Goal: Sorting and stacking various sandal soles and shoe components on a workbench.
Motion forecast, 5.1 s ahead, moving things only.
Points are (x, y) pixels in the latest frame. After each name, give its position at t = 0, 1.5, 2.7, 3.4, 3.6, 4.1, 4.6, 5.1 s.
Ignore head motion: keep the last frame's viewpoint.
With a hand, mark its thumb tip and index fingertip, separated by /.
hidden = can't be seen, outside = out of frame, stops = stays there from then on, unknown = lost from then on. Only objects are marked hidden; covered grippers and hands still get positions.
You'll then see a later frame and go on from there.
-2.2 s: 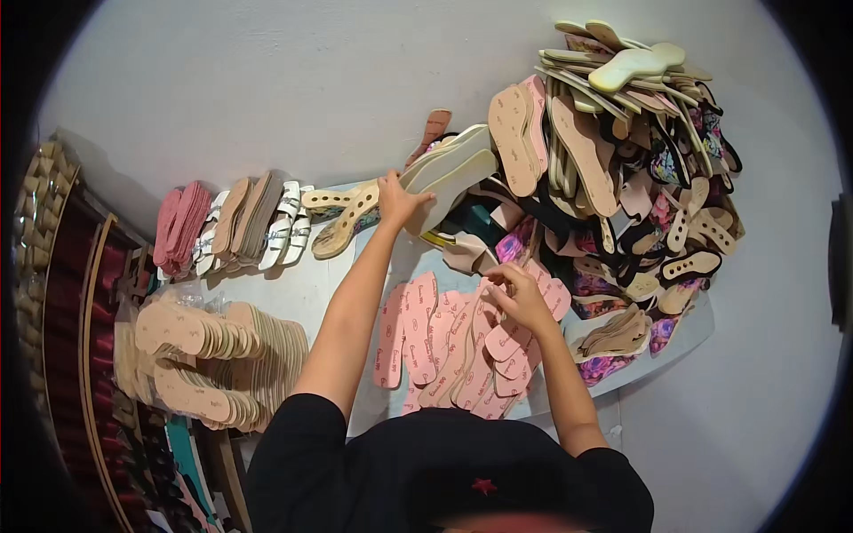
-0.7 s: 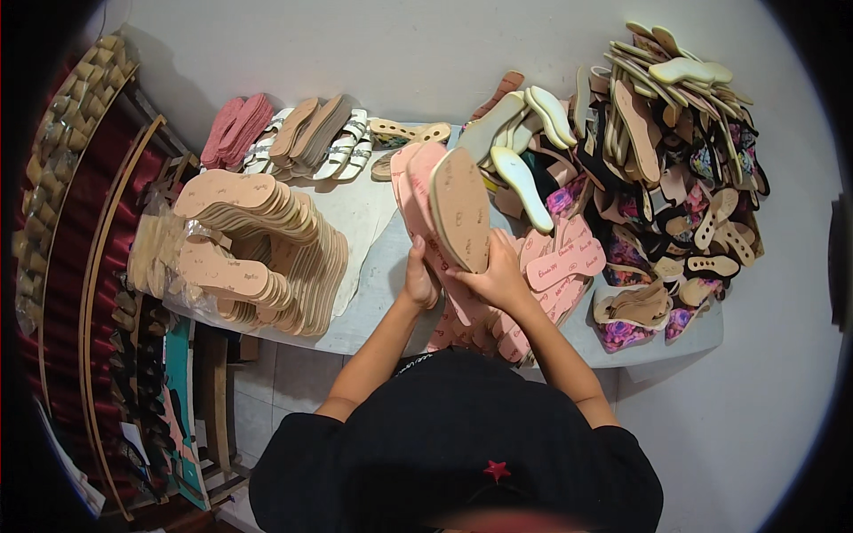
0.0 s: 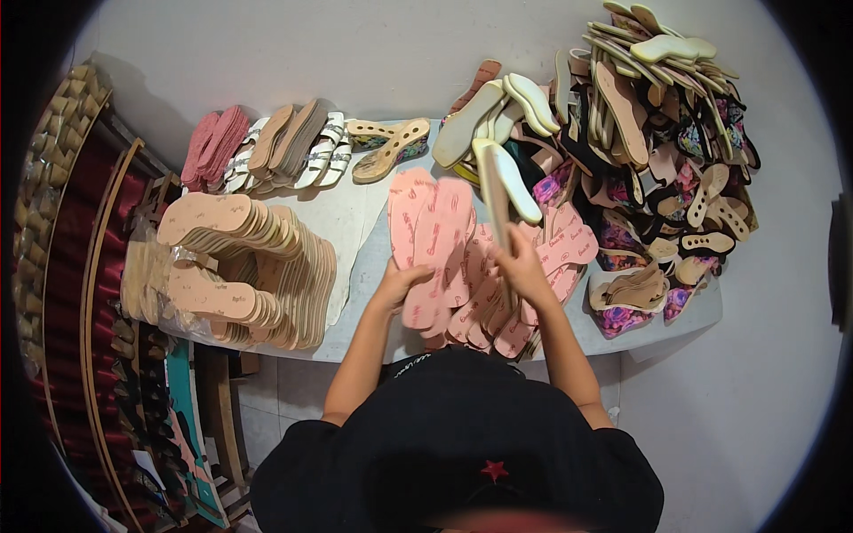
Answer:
bunch of tan insoles: (497, 203) (408, 195) (192, 275) (205, 270) (207, 270) (202, 276) (197, 288) (197, 288)
left hand: (433, 267)/(431, 244) (400, 225)/(434, 209) (170, 305)/(166, 291) (178, 286)/(180, 269) (180, 286)/(183, 270) (174, 291)/(176, 274) (167, 336)/(143, 337) (371, 271)/(342, 256)
right hand: (487, 248)/(491, 232) (424, 263)/(450, 203) (216, 307)/(218, 277) (224, 302)/(225, 267) (221, 303)/(222, 265) (219, 307)/(218, 263) (280, 242)/(267, 219) (520, 133)/(543, 98)

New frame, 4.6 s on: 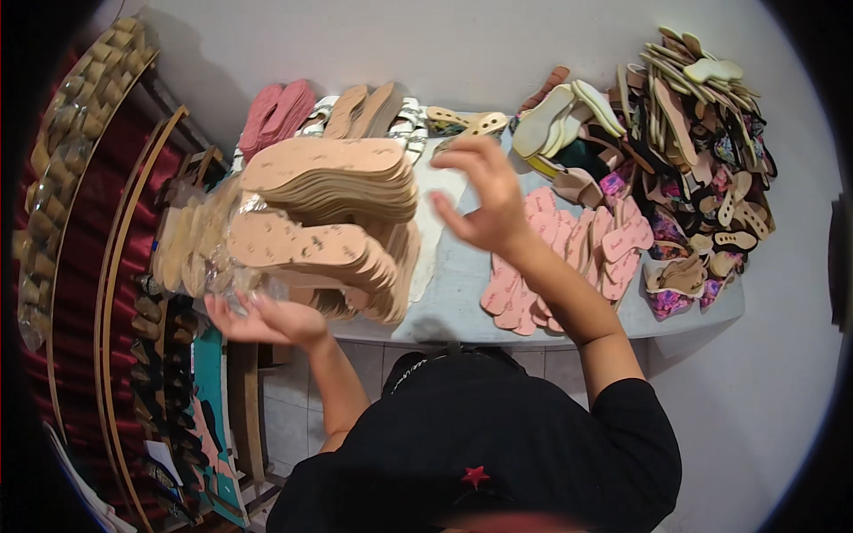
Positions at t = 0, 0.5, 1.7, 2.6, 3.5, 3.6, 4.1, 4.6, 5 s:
bunch of tan cream-backed insoles: (596, 108) (594, 104) (588, 171) (439, 222) (279, 219) (282, 217) (284, 224) (290, 224) (289, 234)
left hand: (255, 294)/(216, 294) (510, 232)/(489, 214) (533, 254)/(515, 237) (414, 275)/(469, 202) (239, 229)/(237, 221) (242, 228)/(237, 221) (245, 232)/(237, 224) (231, 241)/(232, 232) (229, 266)/(230, 252)
right hand: (440, 189)/(441, 161) (592, 134)/(612, 106) (601, 226)/(588, 207) (472, 325)/(478, 251) (333, 252)/(342, 219) (333, 253)/(343, 220) (324, 266)/(340, 219) (325, 265)/(330, 207) (340, 268)/(333, 206)

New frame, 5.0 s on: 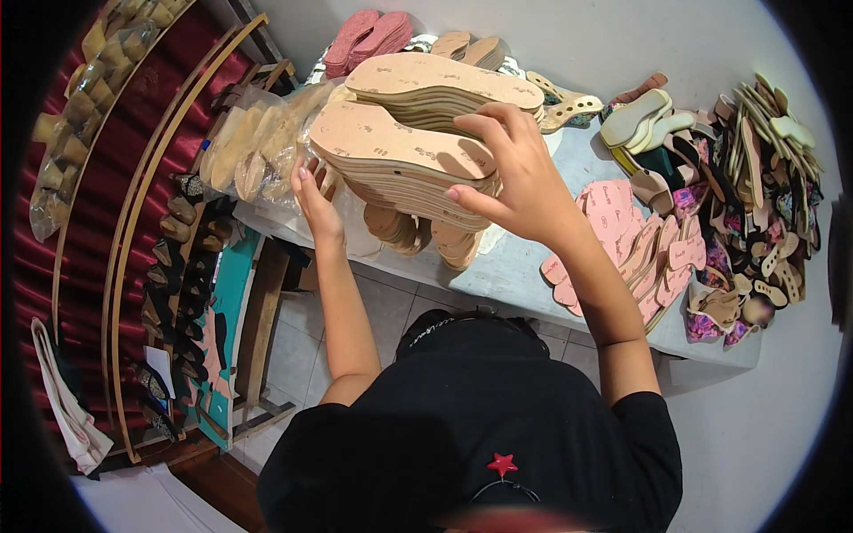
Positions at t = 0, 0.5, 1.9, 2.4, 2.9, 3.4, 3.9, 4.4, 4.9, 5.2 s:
thick bunch of tan insoles: (637, 120) (637, 120) (634, 113) (641, 90) (663, 175) (667, 199) (681, 175) (704, 221) (716, 231) (671, 204)
small bunch of pink printed insoles: hidden hidden hidden (592, 91) (625, 145) (545, 208) (602, 134) (617, 184) (621, 236) (638, 227)
left hand: (304, 169)/(303, 157) (476, 301)/(460, 281) (616, 144)/(604, 114) (625, 132)/(617, 122) (614, 173)/(615, 166) (588, 148)/(622, 169) (646, 204)/(625, 167) (631, 198)/(627, 187) (636, 225)/(620, 204) (647, 210)/(640, 188)
right hand: (457, 192)/(467, 126) (566, 190)/(579, 156) (623, 140)/(631, 144) (637, 125)/(642, 120) (667, 195)/(658, 145) (673, 217)/(682, 178) (647, 224)/(671, 197) (663, 238)/(677, 227) (677, 246)/(691, 236) (631, 246)/(653, 216)

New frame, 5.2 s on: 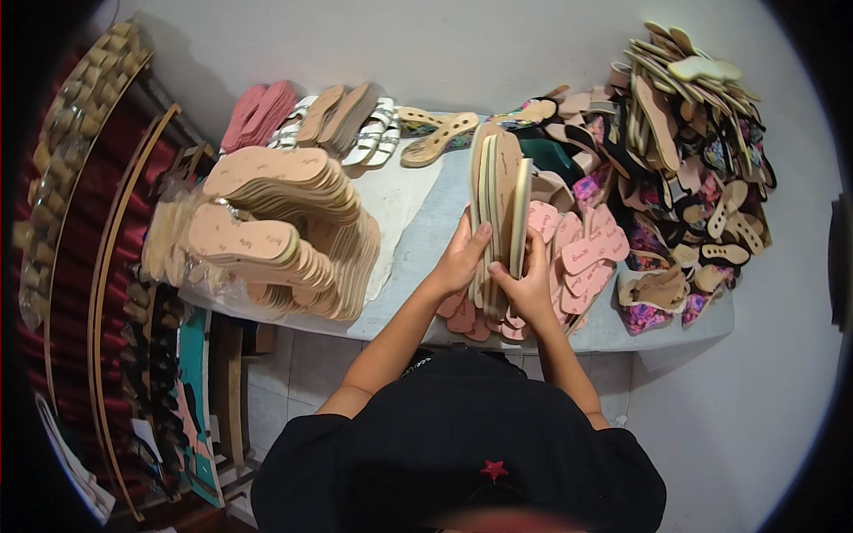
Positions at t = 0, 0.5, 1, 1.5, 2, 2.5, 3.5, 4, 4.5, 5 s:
thick bunch of tan insoles: (500, 213) (436, 209) (408, 216) (403, 224) (265, 207) (225, 215) (226, 213) (227, 211) (204, 222) (220, 216)
left hand: (490, 225)/(492, 200) (413, 253)/(420, 215) (385, 273)/(408, 235) (392, 288)/(392, 234) (256, 330)/(271, 222) (178, 240)/(191, 221) (186, 228)/(203, 207) (186, 228)/(205, 205) (177, 243)/(190, 222) (197, 326)/(160, 316)
right hand: (488, 266)/(515, 225) (422, 273)/(457, 222) (399, 282)/(439, 227) (404, 276)/(439, 209) (312, 287)/(301, 166) (241, 255)/(241, 209) (235, 244)/(245, 191) (224, 250)/(243, 178) (220, 244)/(237, 165) (313, 184)/(329, 124)

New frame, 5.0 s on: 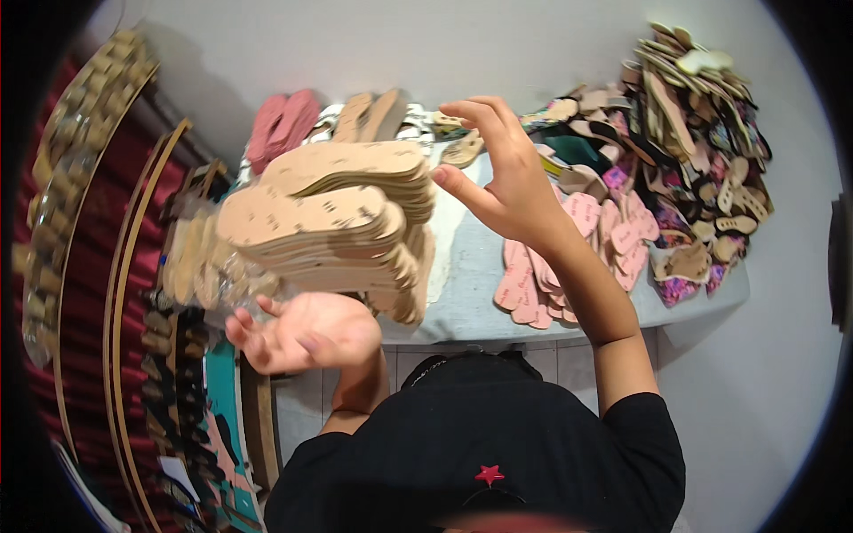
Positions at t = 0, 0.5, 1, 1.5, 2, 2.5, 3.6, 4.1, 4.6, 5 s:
tan insole: hidden hidden hidden hidden hidden hidden (581, 219) (616, 187) (577, 221) (593, 213)
pair of tan insoles: hidden hidden hidden hidden hidden hidden (537, 203) (555, 195) (539, 197) (519, 182)
white-backed tan insole: (705, 60) (705, 60) (705, 60) (691, 63) (692, 62) hidden (562, 170) stops
left hand: (301, 339)/(240, 333) (601, 247)/(582, 228) (658, 175)/(649, 158) (653, 171)/(646, 160) (639, 163)/(632, 156) (613, 178)/(590, 153) (580, 256)/(573, 238) (553, 237)/(521, 208) (537, 221)/(499, 205) (518, 210)/(489, 205)
right hand: (440, 170)/(453, 112) (673, 160)/(678, 139) (694, 115)/(707, 90) (673, 85)/(670, 57) (683, 80)/(680, 60) (653, 140)/(632, 119) (615, 231)/(611, 221) (639, 210)/(634, 199) (582, 241)/(585, 235) (595, 233)/(593, 229)

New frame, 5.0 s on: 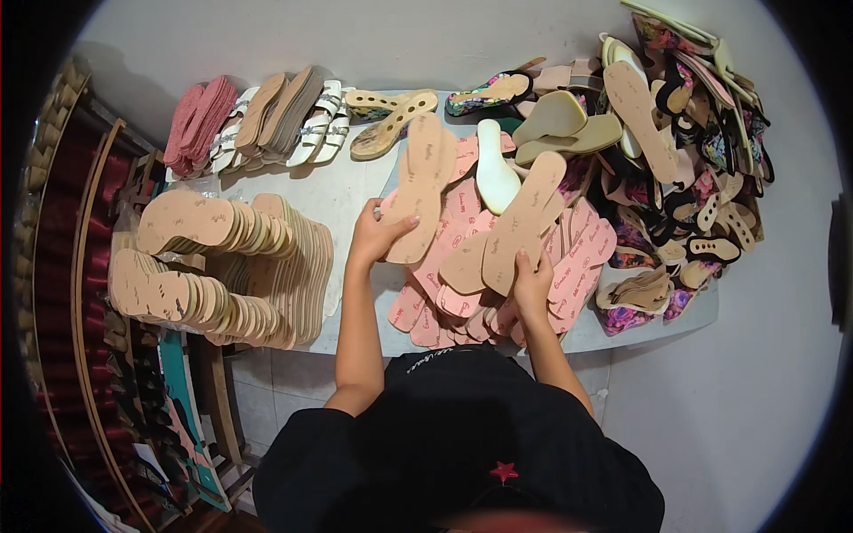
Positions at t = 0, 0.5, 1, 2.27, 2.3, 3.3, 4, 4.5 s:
tan insole: (524, 221) (525, 171) (367, 134) (363, 147) (363, 147) (363, 147) hidden hidden
pair of tan insoles: (418, 189) (400, 193) (359, 178) (359, 178) (359, 178) (359, 178) hidden hidden
white-backed tan insole: (494, 167) (494, 167) (494, 167) (514, 147) (496, 145) (401, 139) (368, 142) (368, 142)
olive-backed tan insole: (576, 137) (576, 137) (576, 137) (576, 137) (576, 137) (535, 121) (457, 116) (435, 120)
olive-backed pink insole: (550, 117) (550, 117) (550, 117) (550, 117) (550, 117) hidden (454, 184) (417, 207)
left hand: (419, 221)/(394, 207) (401, 216)/(379, 223) (348, 152)/(325, 147) (459, 307)/(444, 251) (459, 307)/(446, 251) (417, 172)/(388, 161) (365, 137)/(357, 132) (397, 208)/(396, 192)
right hand: (519, 250)/(520, 243) (531, 195)/(534, 182) (423, 138)/(443, 117) (536, 171)/(538, 160) (519, 164)/(523, 154) (526, 130)/(532, 136) (475, 135)/(475, 122) (449, 146)/(442, 124)

